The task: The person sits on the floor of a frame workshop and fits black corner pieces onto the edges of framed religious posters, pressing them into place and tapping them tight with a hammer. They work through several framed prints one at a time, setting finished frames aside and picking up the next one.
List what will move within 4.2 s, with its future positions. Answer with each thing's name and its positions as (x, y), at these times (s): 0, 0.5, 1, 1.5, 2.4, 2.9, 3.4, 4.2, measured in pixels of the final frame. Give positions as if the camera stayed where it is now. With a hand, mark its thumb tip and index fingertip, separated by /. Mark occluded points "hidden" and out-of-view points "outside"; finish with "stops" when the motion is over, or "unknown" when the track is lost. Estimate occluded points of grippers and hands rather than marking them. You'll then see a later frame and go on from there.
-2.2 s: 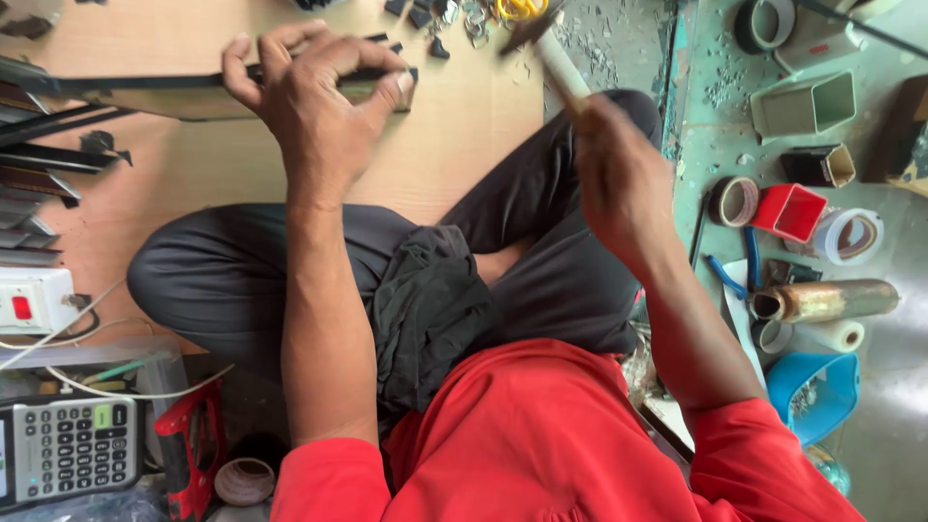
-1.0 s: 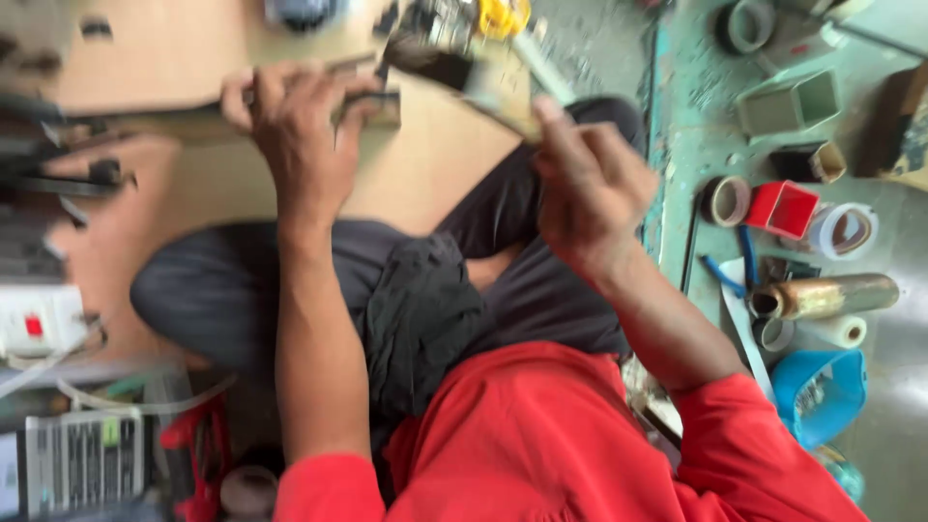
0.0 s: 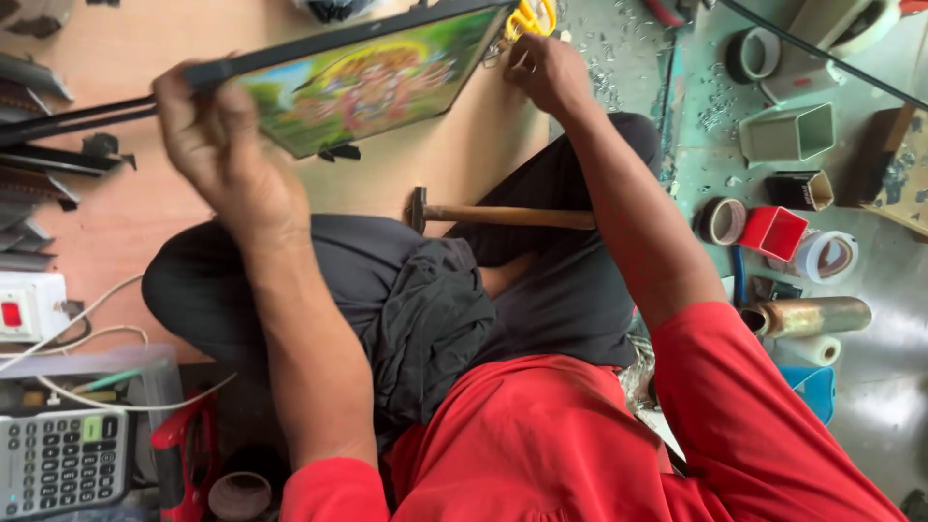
wooden-handled hammer: (493, 215) (493, 215) (493, 215) (493, 215) (493, 215) (510, 146) (460, 108) (480, 157)
black-framed religious poster: (362, 84) (404, 89) (394, 107) (363, 97) (407, 110) (401, 111) (401, 116) (434, 42)
left hand: (229, 94)/(212, 84) (279, 78)/(264, 65) (315, 96)/(312, 72) (313, 94)/(299, 81) (326, 95)/(320, 98) (321, 96)/(315, 102) (327, 101)/(316, 103) outside
right hand: (508, 76)/(516, 62) (553, 74)/(554, 63) (512, 92)/(511, 89) (324, 79)/(321, 60) (425, 188)/(401, 153) (528, 208)/(516, 167) (517, 149)/(492, 98) (513, 173)/(488, 140)

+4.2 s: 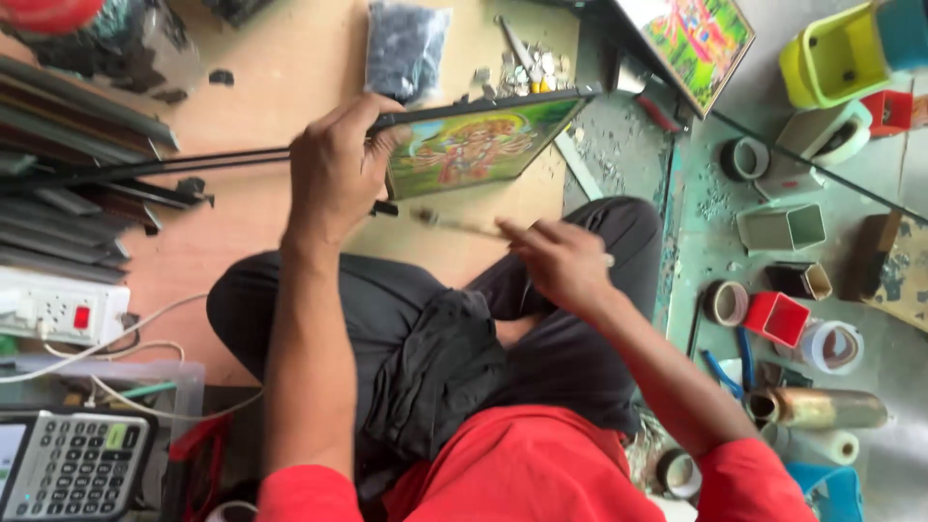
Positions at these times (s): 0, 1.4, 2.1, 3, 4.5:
wooden-handled hammer: (496, 233) (455, 238) stops
black-framed religious poster: (471, 145) outside outside hidden hidden
black-framed religious poster: (687, 41) (687, 41) (701, 62) (622, 80) (304, 165)
left hand: (405, 117)/(391, 100) outside (395, 67)/(391, 60) (401, 131)/(399, 120) (436, 195)/(387, 182)
right hand: (523, 248)/(503, 220) (574, 152)/(571, 144) (718, 118)/(728, 124) (625, 127)/(639, 115) (430, 200)/(422, 172)

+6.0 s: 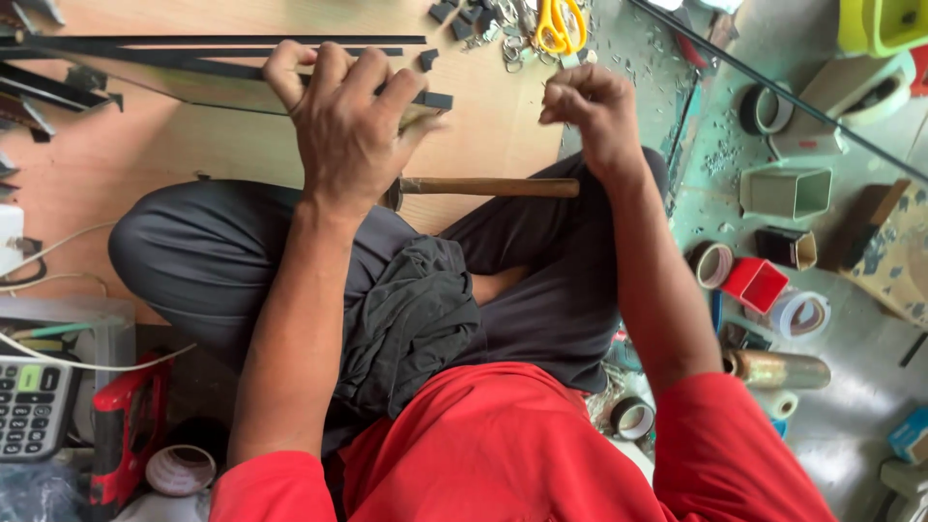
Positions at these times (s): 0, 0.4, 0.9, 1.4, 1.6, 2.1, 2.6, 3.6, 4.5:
wooden-handled hammer: (478, 187) (478, 187) (478, 187) (478, 187) (478, 187) (471, 187) (576, 132) (505, 213) (492, 212)
black-framed religious poster: (246, 81) (231, 80) (241, 78) (248, 81) (248, 83) (235, 101) (224, 90) (246, 98) (296, 102)
left hand: (445, 124)/(408, 88) (451, 108)/(416, 82) (443, 110)/(414, 90) (436, 110)/(418, 92) (431, 108)/(419, 98) (441, 126)/(412, 109) (445, 116)/(408, 100) (444, 122)/(418, 100) (421, 109)/(397, 101)
right hand: (552, 85)/(552, 86) (499, 95)/(499, 87) (441, 92)/(446, 81) (433, 103)/(433, 87) (433, 110)/(432, 90) (459, 194)/(457, 163) (606, 173)/(608, 125) (521, 221)/(515, 197) (557, 78)/(565, 72)

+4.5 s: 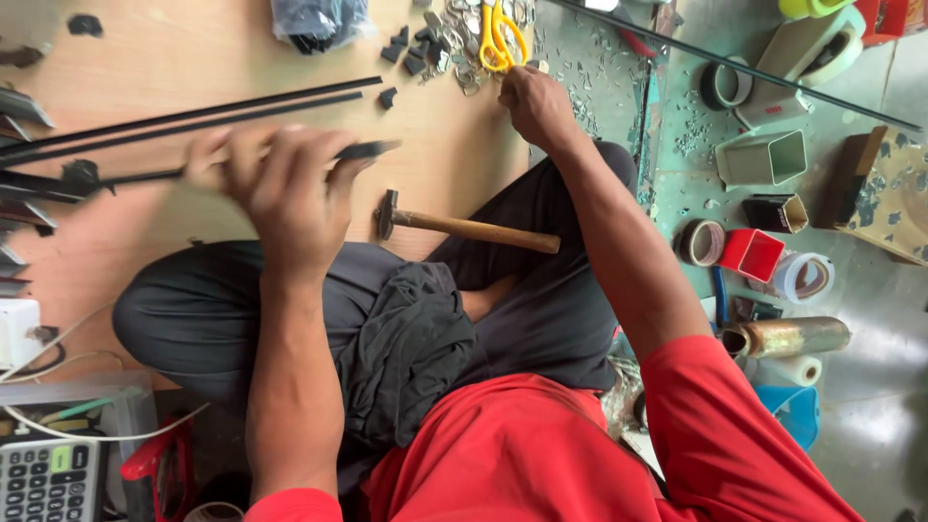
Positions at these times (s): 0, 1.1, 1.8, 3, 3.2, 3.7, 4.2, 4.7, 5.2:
wooden-handled hammer: (464, 229) (464, 229) (464, 229) (424, 179) (486, 193) (448, 177) (464, 222) (452, 217) (452, 217)
black-framed religious poster: (246, 165) (365, 170) (409, 157) (400, 151) (403, 145) (412, 140) (260, 172) (247, 110) (253, 116)
left hand: (364, 151)/(339, 148) (285, 173)/(282, 146) (310, 171)/(300, 163) (309, 172)/(300, 172) (308, 170)/(299, 168) (309, 168)/(294, 159) (101, 142)/(105, 115) (386, 144)/(359, 116) (429, 148)/(364, 123)
right hand: (504, 98)/(510, 91) (297, 169)/(283, 158) (337, 185)/(291, 175) (482, 217)/(442, 178) (498, 207)/(468, 171) (493, 209)/(450, 158) (469, 235)/(455, 209) (435, 58)/(444, 27) (479, 62)/(476, 12)

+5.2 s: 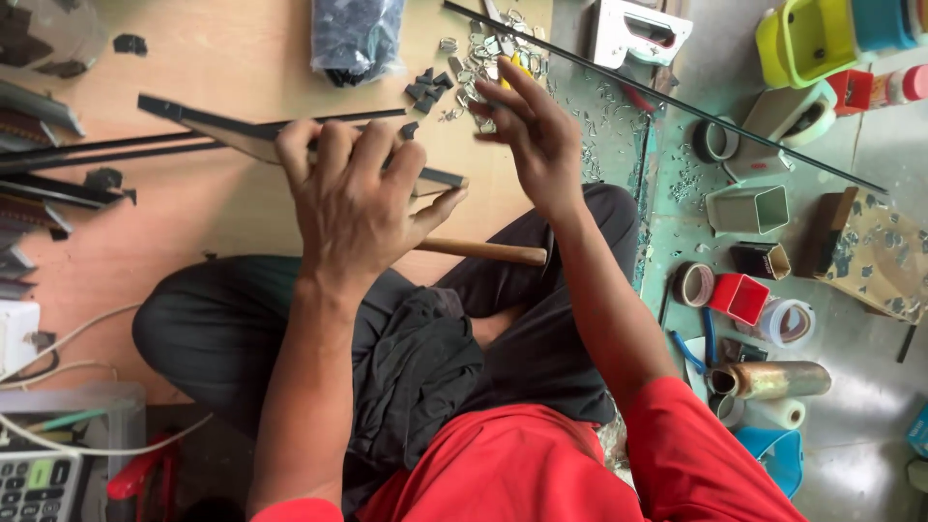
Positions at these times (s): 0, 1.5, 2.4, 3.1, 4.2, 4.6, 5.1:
wooden-handled hammer: (467, 249) (467, 249) (467, 249) (467, 249) (467, 249) (467, 249) (612, 143)
black-framed religious poster: (297, 148) (356, 155) (346, 152) (281, 156) stops
left hand: (458, 185)/(400, 159) (455, 185)/(432, 147) (449, 182)/(427, 144) (462, 167)/(419, 148) (449, 169)/(430, 154) (463, 174)/(428, 161) (468, 167)/(428, 149)
right hand: (502, 108)/(502, 64) (601, 152)/(611, 138) (610, 134)/(616, 130) (560, 124)/(565, 126) (451, 167)/(458, 155) (462, 235)/(457, 206) (610, 210)/(611, 176)

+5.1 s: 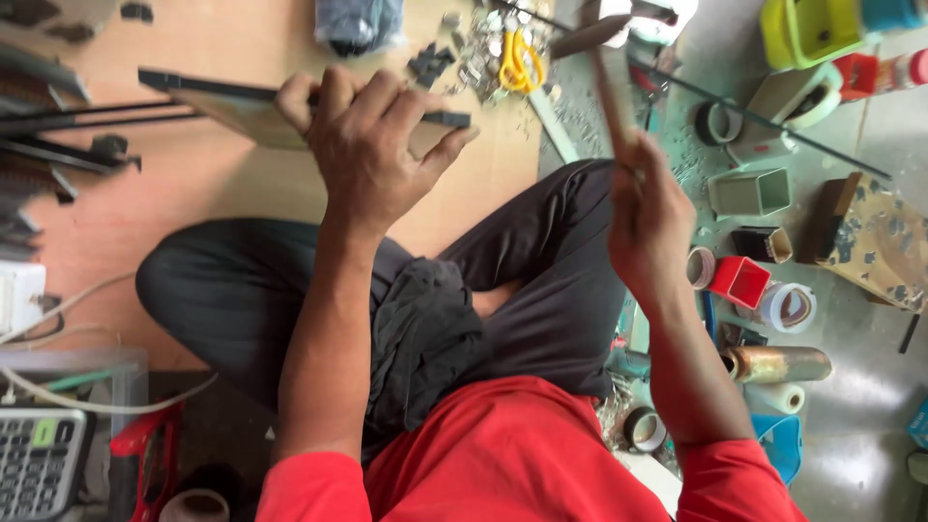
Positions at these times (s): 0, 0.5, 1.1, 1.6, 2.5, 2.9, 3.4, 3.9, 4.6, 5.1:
wooden-handled hammer: (615, 109) (578, 140) (685, 113) (666, 147) (656, 151) stops
black-framed religious poster: (290, 113) (292, 115) (303, 113) (428, 116) (484, 112) (483, 122) (464, 122) (464, 121) (492, 134) (494, 132)
left hand: (470, 128)/(431, 107) (472, 130)/(437, 110) (447, 141)/(422, 119) (331, 110)/(300, 106) (388, 122)/(372, 107) (387, 134)/(394, 119) (375, 133)/(367, 119) (380, 131)/(372, 118) (389, 135)/(385, 130) (393, 132)/(387, 131)
right hand: (612, 177)/(613, 142) (638, 181)/(625, 145) (684, 157)/(701, 132) (605, 152)/(626, 108) (650, 85)/(650, 85) (693, 74)/(692, 64) (394, 111)/(395, 97) (383, 121)/(378, 105) (568, 116)/(573, 91) (781, 40)/(777, 35)

